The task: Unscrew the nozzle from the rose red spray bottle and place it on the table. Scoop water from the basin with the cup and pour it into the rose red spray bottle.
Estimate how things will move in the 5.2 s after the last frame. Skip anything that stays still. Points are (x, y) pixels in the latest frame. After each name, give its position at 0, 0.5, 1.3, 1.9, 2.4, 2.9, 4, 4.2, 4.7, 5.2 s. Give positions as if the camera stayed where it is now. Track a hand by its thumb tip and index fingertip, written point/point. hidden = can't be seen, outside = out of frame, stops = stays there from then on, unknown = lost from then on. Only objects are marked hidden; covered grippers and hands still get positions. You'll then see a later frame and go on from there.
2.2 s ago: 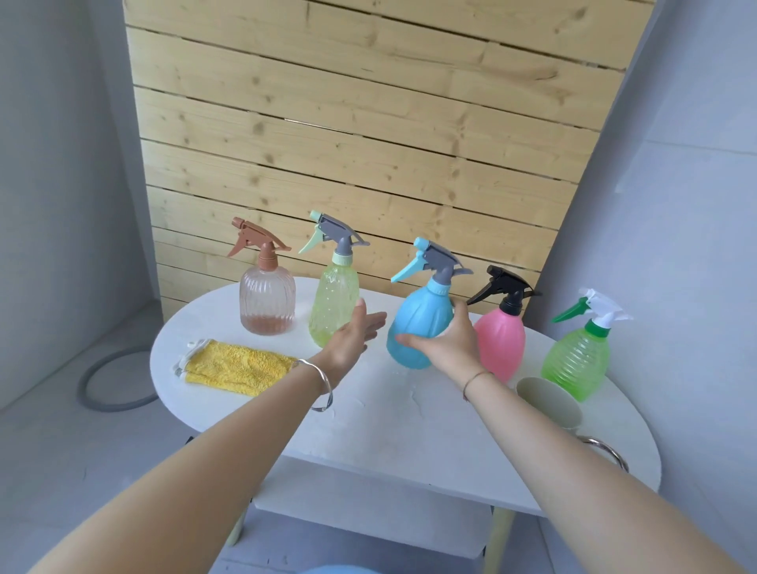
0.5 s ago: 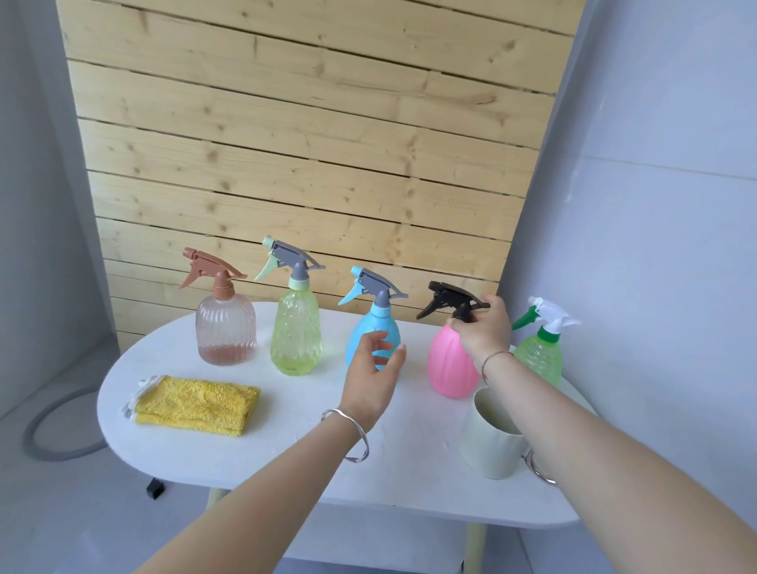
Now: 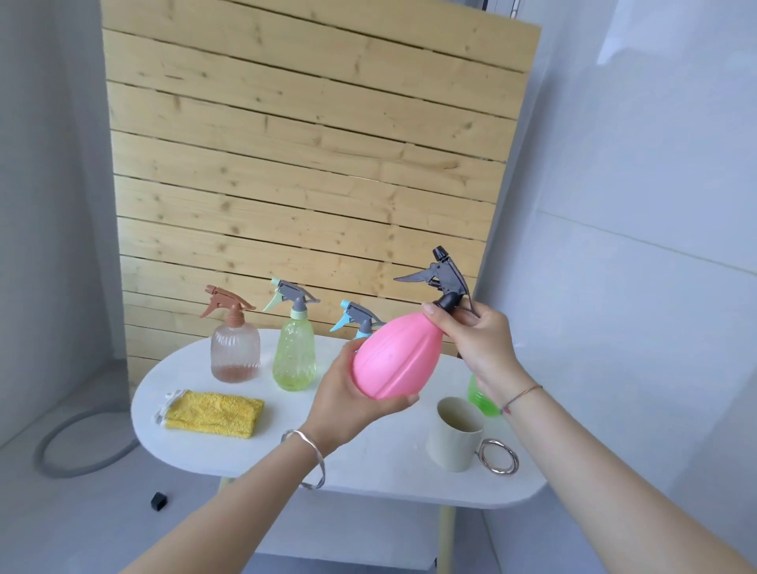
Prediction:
rose red spray bottle: (399, 356) (410, 400) (401, 442) (336, 452) (296, 460) (298, 446) (353, 518) outside outside outside
black spray nozzle: (442, 276) (445, 267) (455, 233) (357, 241) (350, 315) (349, 430) (340, 437) stops
cream cup with metal handle: (457, 433) (457, 433) (457, 433) (457, 433) (457, 433) (457, 433) (484, 453) (480, 481) outside outside
left hand: (417, 398)/(377, 340) (362, 362)/(400, 413) (393, 403)/(378, 372) (348, 400)/(360, 383) (309, 446)/(308, 414) (313, 429)/(302, 409) (375, 509)/(350, 470) outside/(334, 517) outside outside
right hand: (424, 307)/(433, 304) (435, 301)/(425, 297) (447, 275)/(428, 278) (362, 278)/(355, 270) (366, 315)/(379, 321) (346, 428)/(351, 434) (509, 457)/(515, 486) (522, 481)/(529, 518) outside outside

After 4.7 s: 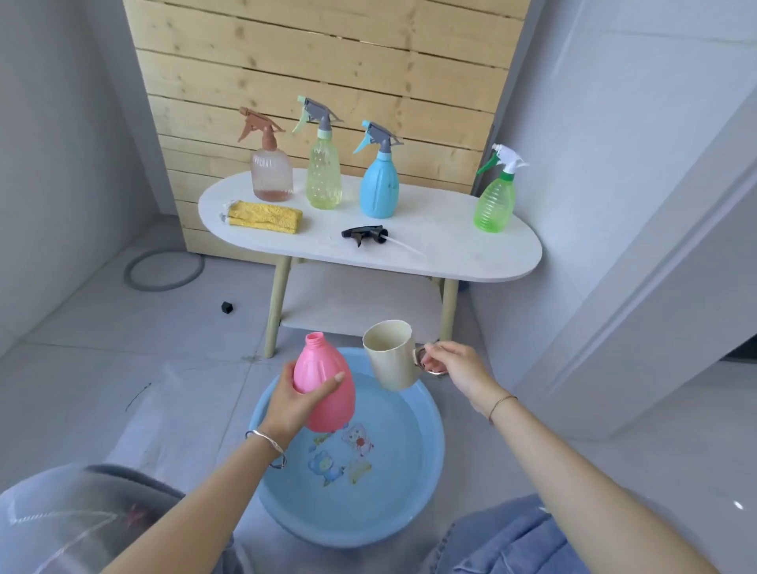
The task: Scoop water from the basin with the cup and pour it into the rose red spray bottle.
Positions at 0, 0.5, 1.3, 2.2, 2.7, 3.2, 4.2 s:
rose red spray bottle: (324, 385) (302, 429) (297, 425) (324, 401) (336, 416) (340, 416) (344, 417)
cream cup with metal handle: (392, 354) (384, 442) (359, 465) (385, 356) (388, 368) (394, 369) (393, 363)
left hand: (342, 378)/(317, 359) (324, 424)/(299, 406) (318, 417)/(290, 404) (352, 404)/(322, 371) (362, 428)/(337, 386) (364, 433)/(340, 389) (368, 432)/(344, 391)
right hand: (428, 346)/(425, 361) (398, 429)/(410, 442) (371, 457)/(378, 469) (410, 333)/(440, 355) (405, 341)/(439, 361) (406, 343)/(434, 356) (402, 339)/(429, 350)

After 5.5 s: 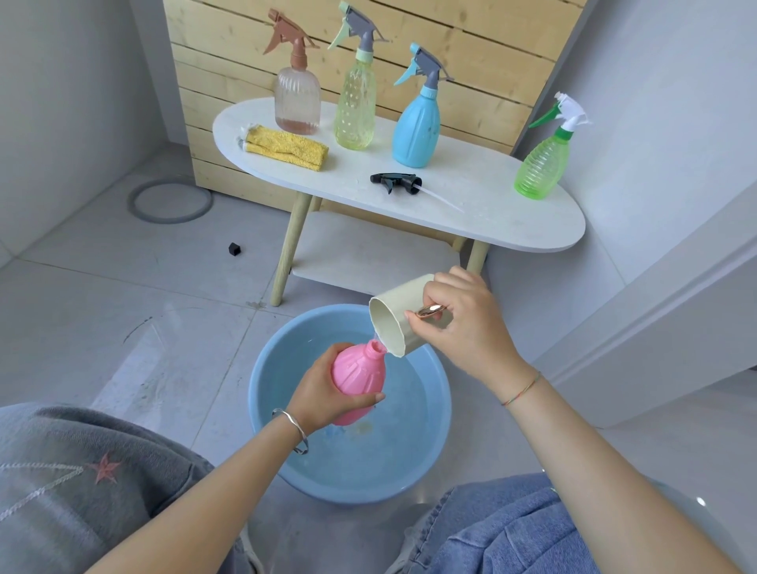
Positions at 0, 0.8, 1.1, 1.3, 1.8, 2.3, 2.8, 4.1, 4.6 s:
rose red spray bottle: (357, 379) (344, 361) (331, 352) (331, 353) (323, 350) (315, 343) (331, 352) (351, 368) (352, 370)
cream cup with metal handle: (408, 314) (413, 307) (395, 384) (390, 413) (374, 426) (372, 382) (417, 317) stops
left hand: (384, 396)/(359, 351) (369, 367)/(344, 339) (357, 356)/(330, 325) (357, 359)/(328, 327) (350, 356)/(318, 324) (341, 348)/(309, 319) (361, 365)/(329, 326) (378, 386)/(350, 343) (378, 388)/(350, 344)
right hand: (410, 308)/(437, 314) (442, 285)/(469, 308) (404, 364)/(428, 371) (392, 397)/(406, 406) (379, 413)/(390, 419) (401, 370)/(415, 380) (450, 297)/(474, 313) (435, 297)/(470, 308) (428, 296)/(460, 306)

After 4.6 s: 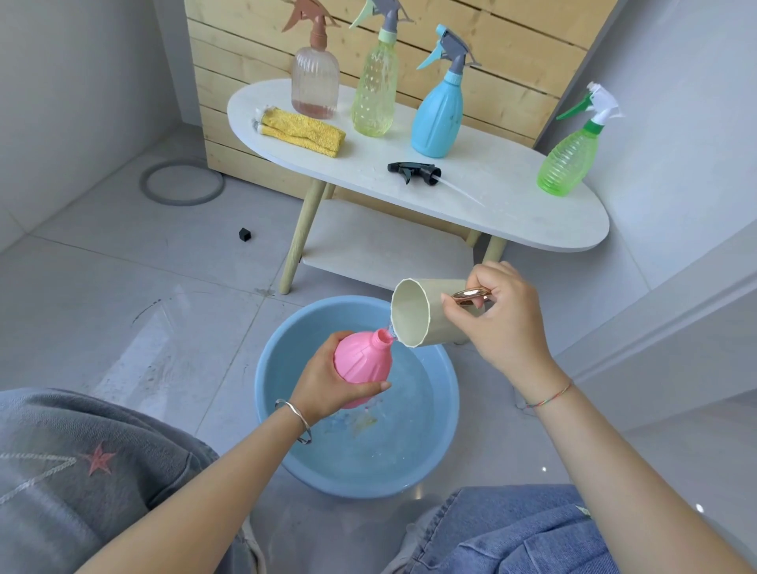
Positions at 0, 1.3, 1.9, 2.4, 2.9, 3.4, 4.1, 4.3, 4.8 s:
rose red spray bottle: (362, 365) (361, 367) (341, 353) (332, 349) (327, 345) (347, 347) (360, 360) stops
cream cup with metal handle: (429, 312) (410, 308) (410, 376) (384, 417) (375, 390) (428, 306) stops
left hand: (387, 384)/(360, 338) (389, 385)/(360, 340) (369, 363)/(338, 326) (363, 359)/(326, 321) (356, 353)/(322, 316) (375, 360)/(342, 318) (388, 380)/(358, 332) stops
right hand: (446, 294)/(481, 306) (419, 302)/(446, 315) (417, 354)/(436, 368) (385, 402)/(390, 407) (403, 381)/(417, 388) (470, 294)/(487, 311) (449, 292)/(489, 310) (447, 293)/(484, 309) (443, 289)/(479, 305)

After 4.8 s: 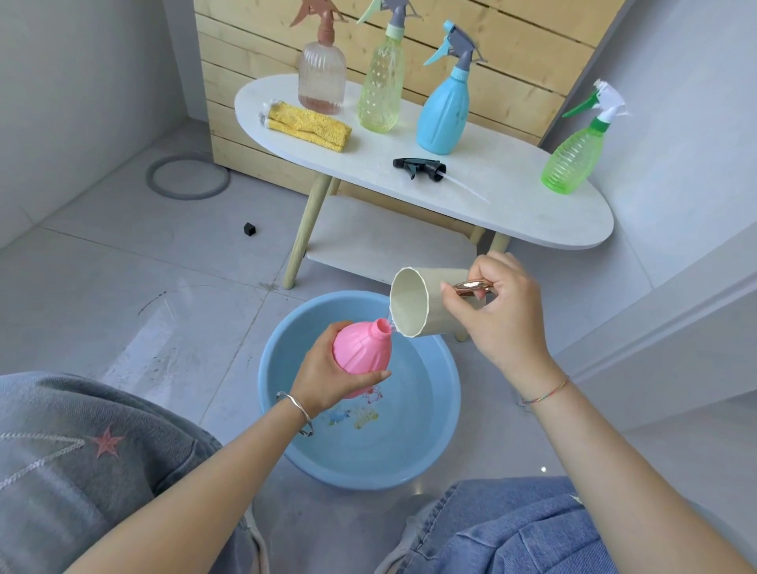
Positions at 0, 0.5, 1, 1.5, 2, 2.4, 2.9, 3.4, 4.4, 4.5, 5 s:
rose red spray bottle: (362, 354) (363, 355) (363, 356) (356, 351) (342, 348) (334, 345) (328, 336) (348, 340) (363, 355) stops
cream cup with metal handle: (429, 302) (425, 296) (414, 294) (429, 302) (404, 405) (391, 423) (379, 386) (423, 304) (423, 303) (422, 300) (417, 296)
left hand: (389, 373)/(359, 327) (389, 374)/(360, 329) (391, 375)/(360, 329) (384, 367)/(353, 325) (372, 359)/(339, 321) (360, 356)/(329, 317) (356, 345)/(321, 309) (377, 354)/(344, 314) (388, 374)/(359, 330) stops
right hand: (447, 282)/(482, 298) (437, 283)/(467, 297) (416, 296)/(440, 309) (456, 279)/(482, 303) (402, 383)/(419, 397) (387, 405)/(399, 413) (406, 369)/(412, 381) (458, 289)/(485, 306) (438, 286)/(474, 297) (438, 287)/(470, 298) (424, 289)/(452, 299)

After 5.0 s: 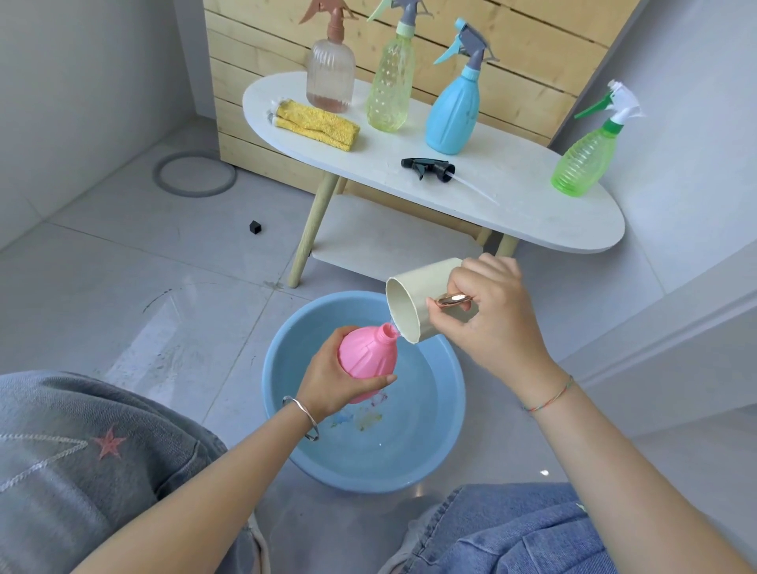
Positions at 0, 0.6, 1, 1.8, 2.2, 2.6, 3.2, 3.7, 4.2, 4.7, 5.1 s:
rose red spray bottle: (368, 360) (362, 357) (347, 348) (334, 342) (328, 337) (347, 342) (365, 361) stops
cream cup with metal handle: (426, 299) (419, 297) (410, 371) (375, 406) (380, 371) (423, 312) (432, 322) (435, 318) (437, 315) stops
left hand: (395, 378)/(364, 332) (391, 372)/(361, 329) (374, 359)/(343, 321) (360, 352)/(329, 314) (357, 344)/(322, 308) (376, 356)/(343, 315) (394, 380)/(365, 332) stops
right hand: (433, 293)/(462, 304) (438, 283)/(468, 299) (418, 352)/(442, 362) (381, 395)/(393, 401) (408, 363)/(424, 371) (462, 294)/(469, 316) (463, 299)/(491, 317) (462, 296)/(492, 313) (465, 294)/(495, 308) (462, 293)/(494, 306) (456, 294)/(487, 304)

